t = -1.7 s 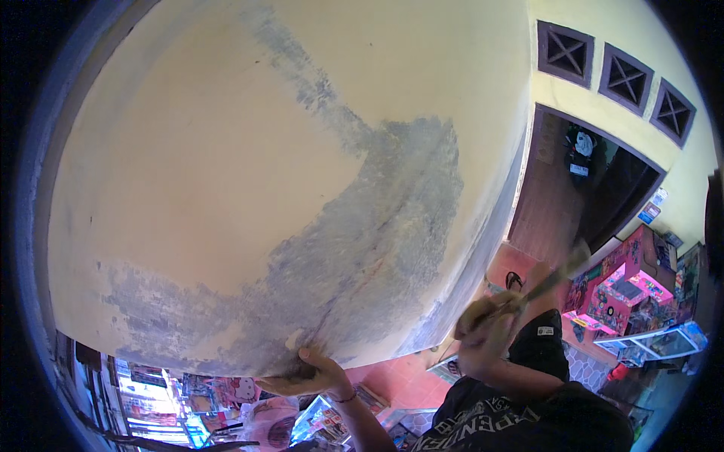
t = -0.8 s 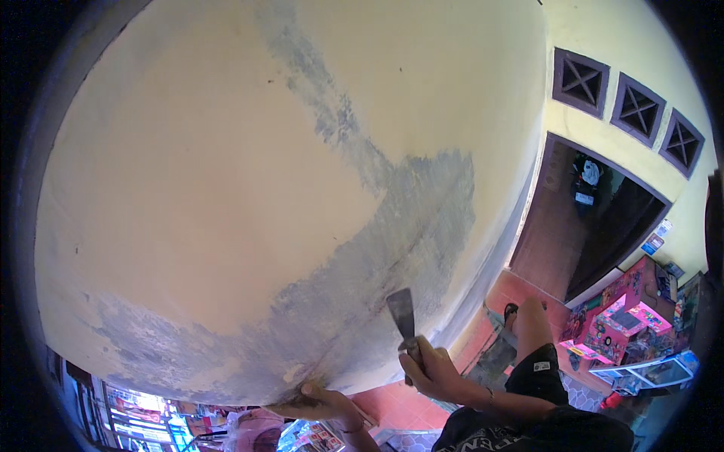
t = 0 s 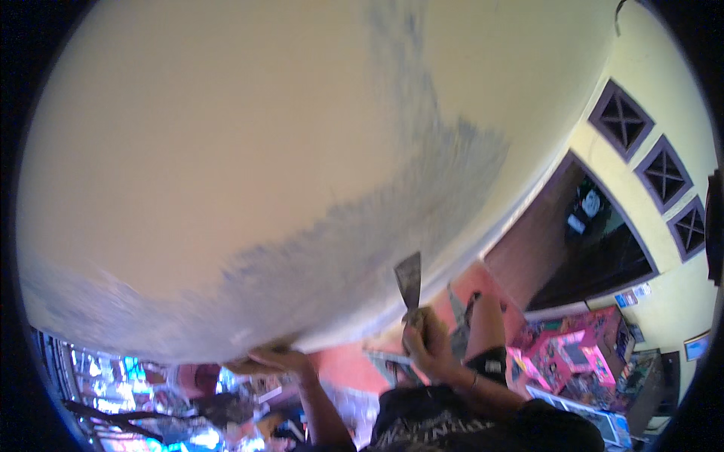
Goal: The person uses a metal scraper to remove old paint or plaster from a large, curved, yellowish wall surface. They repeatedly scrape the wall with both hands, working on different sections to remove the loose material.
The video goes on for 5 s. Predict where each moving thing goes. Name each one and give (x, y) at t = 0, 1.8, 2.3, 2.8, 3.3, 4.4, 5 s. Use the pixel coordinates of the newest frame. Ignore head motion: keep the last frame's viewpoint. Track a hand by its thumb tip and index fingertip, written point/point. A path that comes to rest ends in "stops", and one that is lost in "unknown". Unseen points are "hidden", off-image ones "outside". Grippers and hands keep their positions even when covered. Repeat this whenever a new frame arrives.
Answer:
metal scraper with wooden handle: (412, 303) (579, 259) (469, 239) (518, 242) (358, 248) (221, 259) (244, 260)
left hand: (249, 346)/(219, 350) (261, 338)/(234, 344) (344, 306)/(314, 313) (390, 308)/(384, 323) (344, 223)/(350, 195) (227, 243)/(168, 222) (233, 244)/(177, 216)
right hand: (397, 328)/(404, 313) (536, 241)/(548, 245) (492, 274)/(471, 275) (485, 263)/(462, 267) (413, 284)/(394, 256) (321, 298)/(265, 281) (316, 312)/(256, 303)

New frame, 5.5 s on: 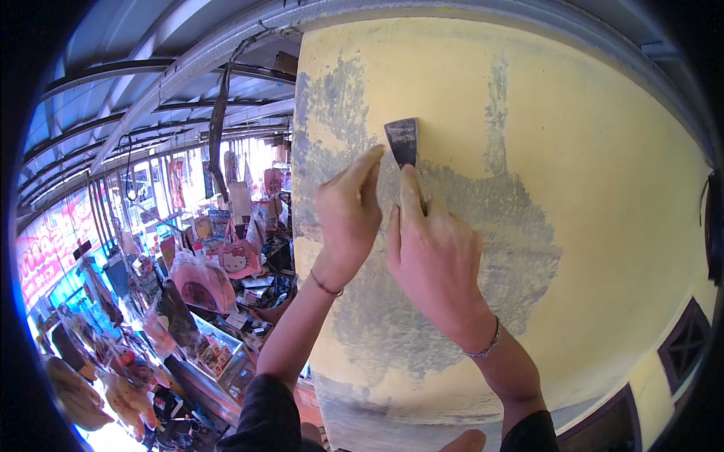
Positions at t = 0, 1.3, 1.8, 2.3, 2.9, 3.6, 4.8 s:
metal scraper with wooden handle: (407, 164) (364, 202) (369, 198) (366, 197) (365, 197) (357, 193) (348, 187)
left hand: (378, 168)/(368, 147) (373, 152)/(379, 185) (377, 148)/(381, 177) (372, 145)/(379, 179) (369, 141)/(383, 174) (363, 135)/(376, 167) (347, 130)/(361, 160)
right hand: (402, 212)/(413, 168) (351, 208)/(341, 221) (358, 205)/(348, 217) (357, 206)/(348, 217) (349, 203)/(343, 211) (340, 200)/(334, 207) (334, 200)/(328, 213)

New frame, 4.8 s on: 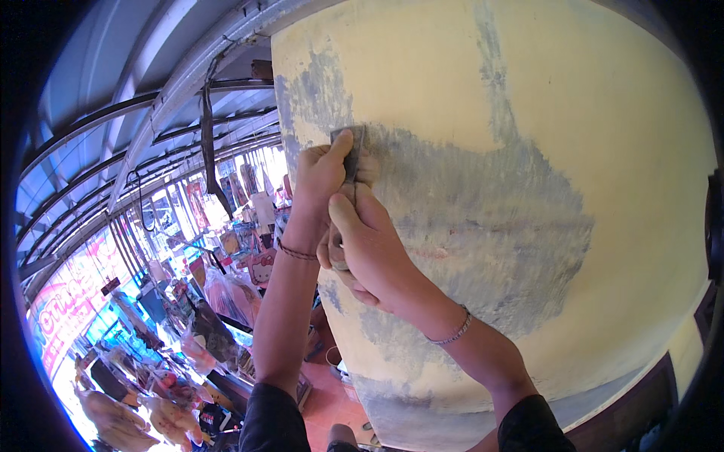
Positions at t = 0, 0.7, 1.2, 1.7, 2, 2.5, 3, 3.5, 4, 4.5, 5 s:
metal scraper with wooden handle: (348, 184) (351, 179) (345, 172) (337, 160) (337, 154) (341, 160) (343, 174) (342, 166) (337, 155) (340, 151) (329, 149)
left hand: (338, 124)/(360, 153) (346, 120)/(365, 146) (348, 122)/(359, 152) (342, 181)/(324, 139) (341, 169)/(328, 130) (348, 173)/(331, 137) (346, 181)/(335, 149) (334, 192)/(331, 148) (334, 185)/(326, 133) (333, 185)/(329, 127) (330, 177)/(323, 134)
right hand: (333, 201)/(330, 215) (333, 186)/(332, 201) (328, 210)/(340, 209) (341, 278)/(347, 226) (494, 148)/(515, 107) outside outside outside outside outside outside

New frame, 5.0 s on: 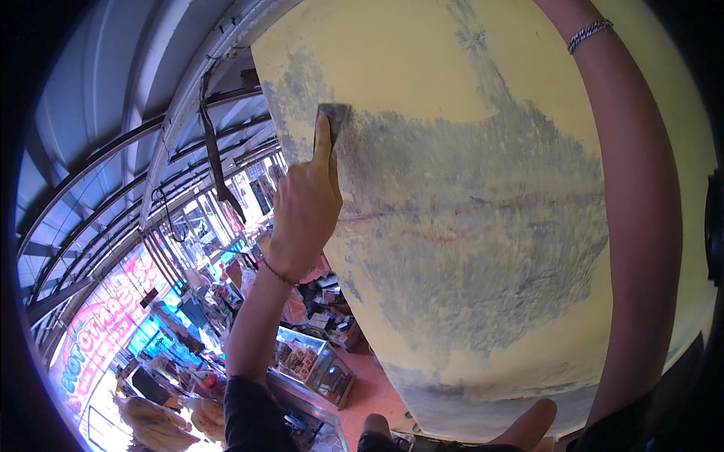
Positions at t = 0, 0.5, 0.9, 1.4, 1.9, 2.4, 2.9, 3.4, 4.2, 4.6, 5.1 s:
metal scraper with wooden handle: (327, 142) (336, 141) (339, 147) (339, 150) (338, 140) (336, 134) (330, 118) (339, 134) (351, 147) (435, 267) (398, 266)
left hand: (332, 169)/(319, 129) (338, 156)/(328, 119) (348, 163)/(335, 127) (343, 170)/(335, 135) (348, 158)/(335, 124) (343, 145)/(335, 117) (337, 131)/(329, 104) (338, 135)/(333, 103) (357, 162)/(341, 125) (434, 287)/(440, 240) (401, 282)/(386, 237)

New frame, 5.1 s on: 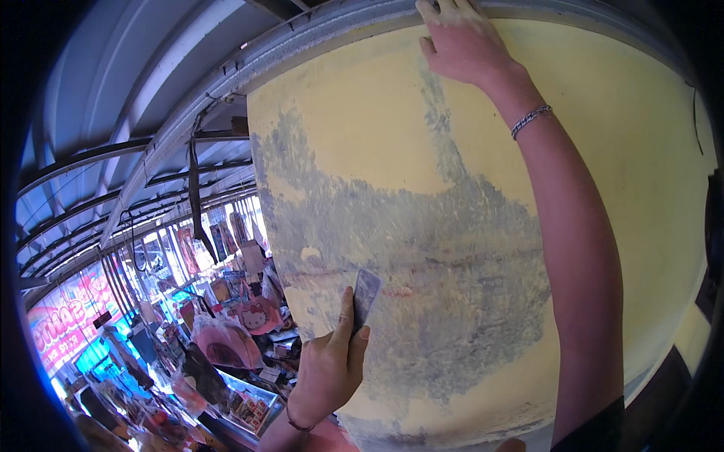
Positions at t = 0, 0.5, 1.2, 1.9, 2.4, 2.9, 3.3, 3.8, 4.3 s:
metal scraper with wooden handle: (358, 316) (395, 331) (516, 366) (490, 348) (454, 337) (431, 331) (395, 355) (378, 362) (367, 346)
left hand: (360, 331)/(348, 291) (389, 336)/(408, 318) (409, 370)/(401, 336) (373, 267)/(344, 218) (275, 169)/(252, 127) (268, 104)/(258, 64) (268, 99)/(245, 72) (266, 101)/(247, 70) (285, 226)/(267, 180)
right hand: (426, 36)/(427, 6) (398, 398)/(423, 330) (502, 381)/(489, 390) (473, 355)/(459, 369) (459, 345)/(442, 363) (430, 341)/(428, 337) (363, 357)/(396, 348) (372, 338)/(358, 349) (335, 340)/(356, 330)

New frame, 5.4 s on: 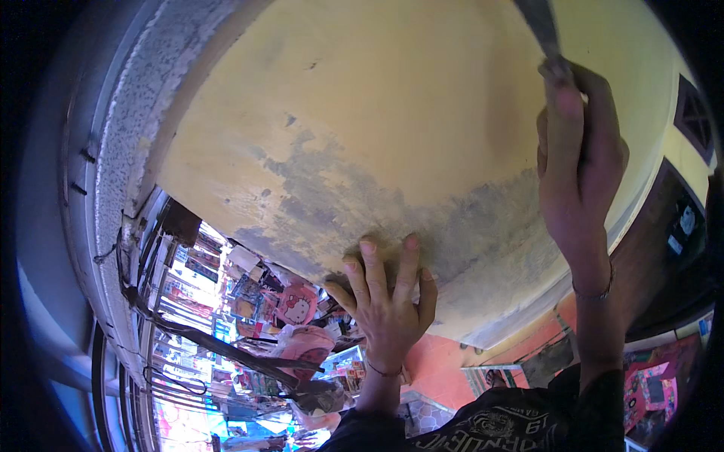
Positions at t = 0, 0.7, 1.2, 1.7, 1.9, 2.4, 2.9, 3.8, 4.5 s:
metal scraper with wooden handle: (553, 54) (558, 55) (479, 278) (482, 274) (484, 271) (463, 278) (455, 264) (455, 270) (449, 262)
left hand: (420, 272)/(410, 236) (429, 269)/(412, 233) (451, 257)/(455, 245) (462, 254)/(468, 241) (468, 251)/(472, 236) (464, 251)/(455, 236) (466, 260)/(452, 239) (455, 253)/(455, 234) (446, 251)/(447, 231)
right hand: (557, 101)/(545, 76) (548, 103)/(539, 69) (486, 303)/(479, 271) (495, 290)/(488, 238) (495, 296)/(488, 241) (480, 320)/(472, 263) (464, 316)/(460, 274) (461, 317)/(460, 273) (458, 317)/(457, 269)

